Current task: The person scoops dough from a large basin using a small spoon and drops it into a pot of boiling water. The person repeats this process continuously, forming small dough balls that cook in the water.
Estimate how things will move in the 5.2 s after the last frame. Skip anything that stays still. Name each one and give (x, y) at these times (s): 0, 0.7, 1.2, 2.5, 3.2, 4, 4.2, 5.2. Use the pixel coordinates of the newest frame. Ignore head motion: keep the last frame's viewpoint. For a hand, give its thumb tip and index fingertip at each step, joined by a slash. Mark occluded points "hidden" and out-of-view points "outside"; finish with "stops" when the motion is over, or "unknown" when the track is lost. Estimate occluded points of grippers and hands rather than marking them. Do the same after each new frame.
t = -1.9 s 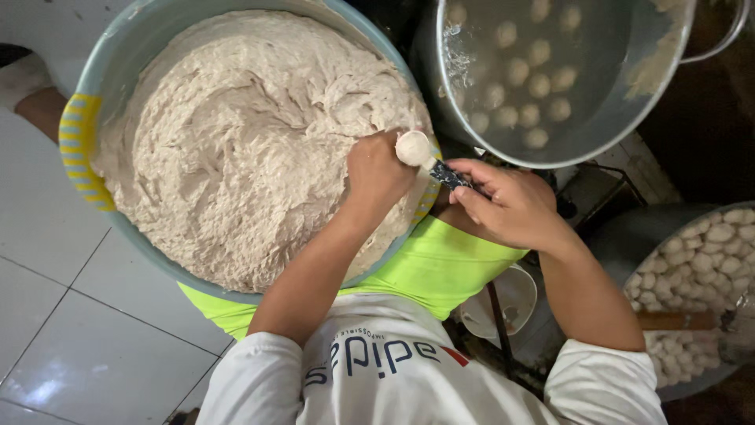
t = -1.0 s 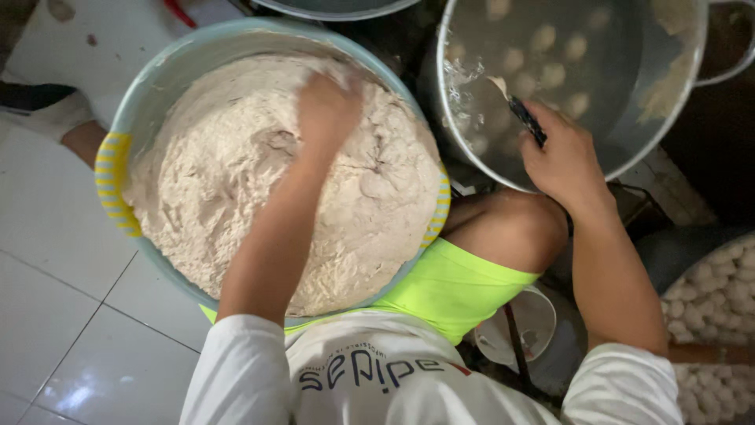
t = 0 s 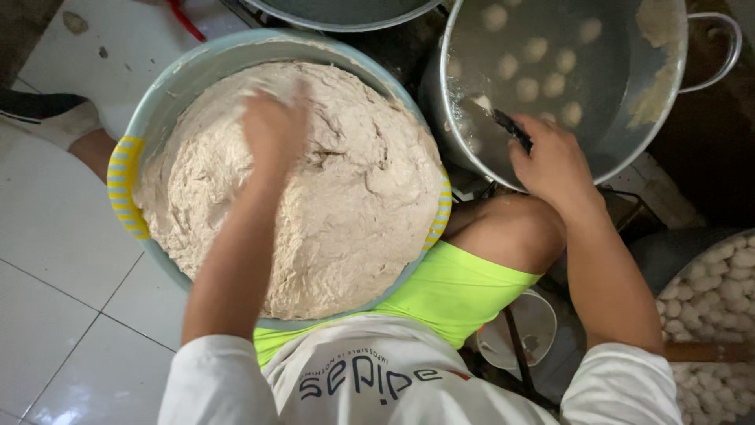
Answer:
small white spoon with black handle: (498, 117) (456, 186) (473, 171) (489, 131) (476, 168) (518, 134) (506, 145) (519, 127)
small dough ball: hidden (414, 188) (457, 148) hidden hidden hidden hidden hidden
left hand: (305, 78)/(251, 83) (431, 186)/(411, 167) (421, 184)/(384, 167) (422, 187)/(401, 168) (443, 166)/(431, 161) (445, 167)/(420, 157) (444, 166)/(432, 162) (439, 169)/(424, 165)
right hand: (516, 142)/(515, 116) (481, 221)/(473, 187) (492, 201)/(485, 168) (508, 160)/(501, 132) (505, 189)/(498, 168) (530, 160)/(531, 128) (522, 177)/(518, 148) (525, 162)/(526, 131)

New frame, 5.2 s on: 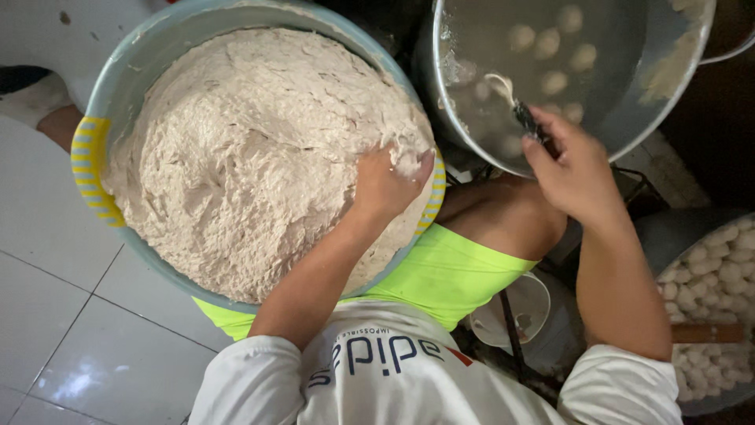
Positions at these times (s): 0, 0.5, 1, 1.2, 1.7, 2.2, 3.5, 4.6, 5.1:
small white spoon with black handle: (517, 106) (440, 184) (523, 90) (542, 82) (505, 102) (461, 168) (449, 177) (499, 117) (447, 178)
small dough ball: hidden (420, 166) (512, 66) (512, 68) hidden hidden hidden hidden hidden
small dough ball: hidden hidden hidden hidden hidden hidden hidden (410, 156) (426, 158)
left hand: (431, 153)/(415, 149) (428, 168)/(418, 162) (415, 82)/(406, 83) (366, 10)/(361, 42) (400, 123)/(356, 105) (432, 167)/(417, 151) (433, 168)/(418, 158) (435, 149)/(421, 152) (427, 170)/(415, 151)
right hand: (522, 145)/(524, 111) (464, 211)/(451, 180) (533, 123)/(536, 83) (546, 112)/(555, 78) (519, 128)/(522, 95) (493, 196)/(481, 167) (469, 211)/(460, 172) (514, 152)/(513, 130) (472, 205)/(460, 177)

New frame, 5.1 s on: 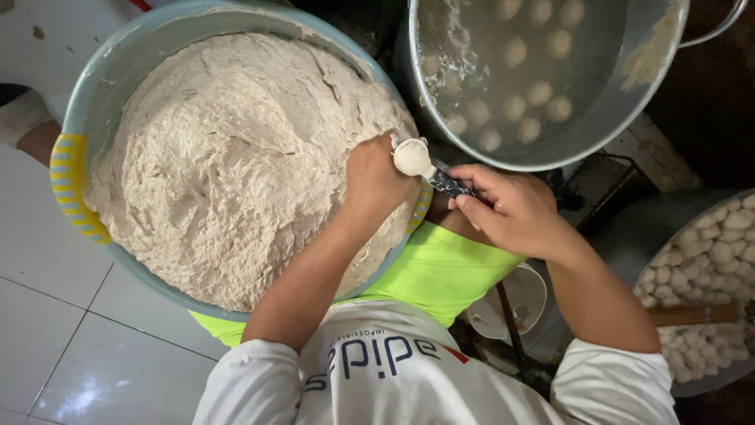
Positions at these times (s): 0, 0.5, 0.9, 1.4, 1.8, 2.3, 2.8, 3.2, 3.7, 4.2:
small white spoon with black handle: (434, 176) (435, 170) (494, 79) (466, 256) (618, 262) (683, 304) (681, 315) (626, 331) (620, 369) (627, 374)
wire strainer with wooden handle: (723, 314) (723, 314) (723, 314) (717, 316) (712, 317) (707, 318) (709, 342) (642, 346) (633, 352) (650, 362)
left hand: (415, 168)/(402, 150) (379, 133)/(368, 133) (399, 183)/(366, 159) (407, 174)/(385, 178) (390, 177)/(371, 160) (352, 175)/(324, 147) (345, 164)/(317, 130) (346, 164)/(320, 128) (347, 164)/(322, 123) (347, 166)/(321, 130)
right hand: (461, 202)/(447, 174) (462, 200)/(447, 173) (503, 109)/(512, 73) (531, 350)/(508, 232) (603, 330)/(595, 273) (670, 304)/(689, 309) (643, 304)/(691, 344) (584, 317)/(603, 328) (597, 326)/(598, 320) (596, 333)/(603, 329)

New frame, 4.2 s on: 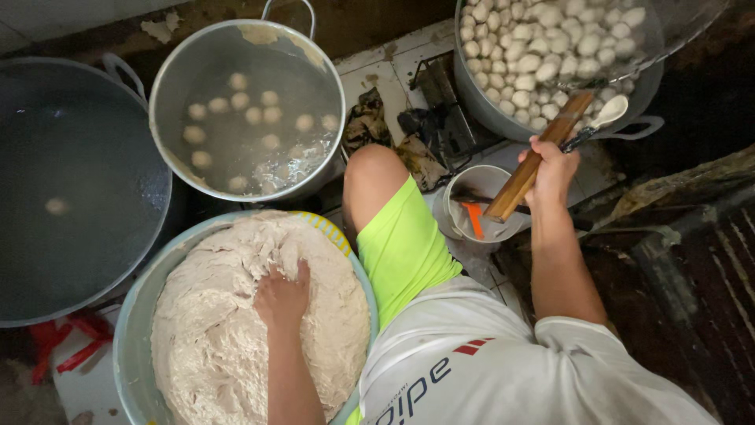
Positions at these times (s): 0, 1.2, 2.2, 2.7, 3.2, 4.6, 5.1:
small white spoon with black handle: (592, 126) (593, 147) (592, 110) (557, 70) (551, 140) (572, 68) (370, 62)
wire strainer with wooden handle: (578, 104) (574, 135) (578, 86) (573, 55) (562, 105) hidden (487, 99)
left hand: (304, 262)/(274, 266) (307, 262)/(272, 263) (307, 266)/(275, 268) (308, 265)/(278, 269) (309, 267)/(281, 273) (226, 352)/(230, 358) (274, 255)/(257, 274)
right hand: (540, 136)/(543, 129) (545, 142)/(541, 144) (540, 136)/(544, 129) (551, 101)/(582, 58) (549, 176)/(568, 129) (550, 79)/(581, 80) (390, 84)/(384, 61)

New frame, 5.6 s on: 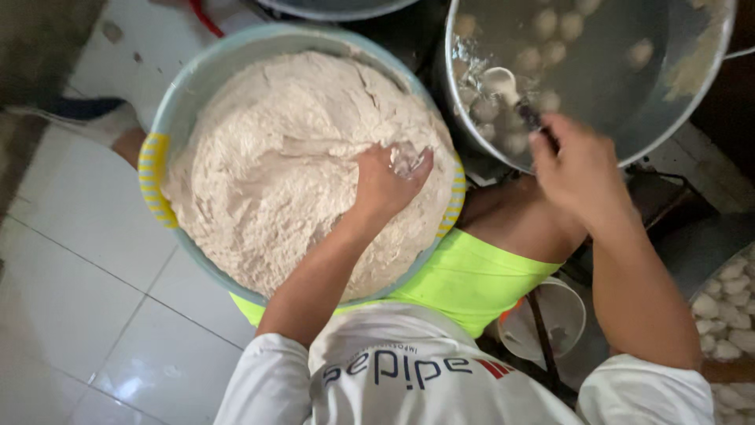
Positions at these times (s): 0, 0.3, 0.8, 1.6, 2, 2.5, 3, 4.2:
small white spoon with black handle: (517, 103) (452, 165) (475, 141) (466, 160) (474, 157) (491, 149) (462, 176) (469, 162)
small dough ball: hidden (416, 168) (457, 121) hidden hidden hidden hidden hidden
small dough ball: hidden hidden hidden (425, 162) (454, 138) hidden hidden hidden
small dough ball: hidden hidden hidden hidden hidden (420, 169) (442, 160) hidden
left hand: (428, 155)/(413, 157) (434, 169)/(418, 153) (425, 173)/(401, 150) (443, 157)/(429, 148) (439, 162)/(417, 155) (443, 160)/(427, 156) (444, 188)/(425, 167) (439, 159)/(426, 151)
right hand: (532, 145)/(538, 122) (482, 195)/(474, 162) (506, 166)/(494, 140) (494, 187)/(490, 161) (504, 185)/(494, 159) (514, 173)/(512, 143) (491, 198)/(478, 170) (498, 185)/(488, 158)

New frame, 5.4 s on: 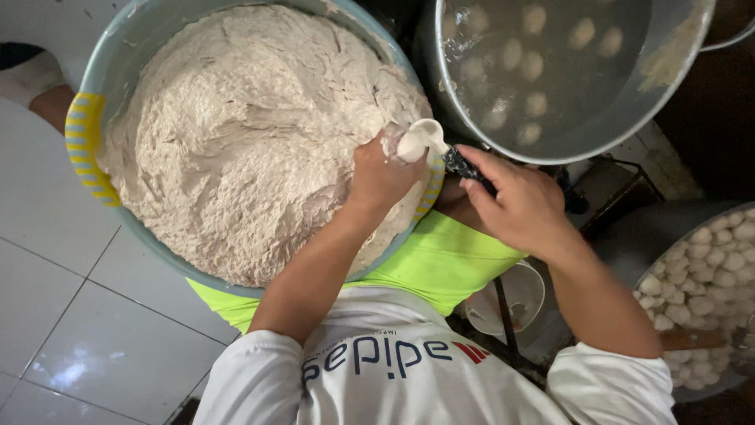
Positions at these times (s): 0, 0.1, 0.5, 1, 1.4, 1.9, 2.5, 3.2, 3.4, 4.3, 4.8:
small white spoon with black handle: (446, 152) (441, 165) (489, 119) (456, 153) (440, 166) (495, 71) (450, 137) (501, 88) (508, 88) (498, 91) (442, 156)
small dough ball: (410, 148) (415, 147) (471, 94) hidden hidden hidden hidden hidden hidden hidden hidden
small dough ball: hidden hidden hidden hidden hidden hidden (407, 138) (478, 74) hidden hidden hidden
left hand: (424, 146)/(410, 134) (423, 149)/(414, 137) (423, 150)/(386, 143) (426, 154)/(410, 142) (423, 158)/(400, 136) (409, 135)/(369, 108) (424, 134)/(408, 126) (421, 139)/(391, 127) (418, 133)/(405, 124) (423, 144)/(393, 128) (425, 149)/(411, 140)
right hand: (470, 186)/(463, 151) (461, 192)/(451, 157) (505, 155)/(501, 118) (479, 183)/(474, 149) (465, 189)/(451, 167) (513, 102)/(520, 71) (475, 165)/(468, 137) (517, 119)/(519, 87) (510, 126)/(512, 101) (515, 122)/(517, 87) (463, 188)/(455, 152)

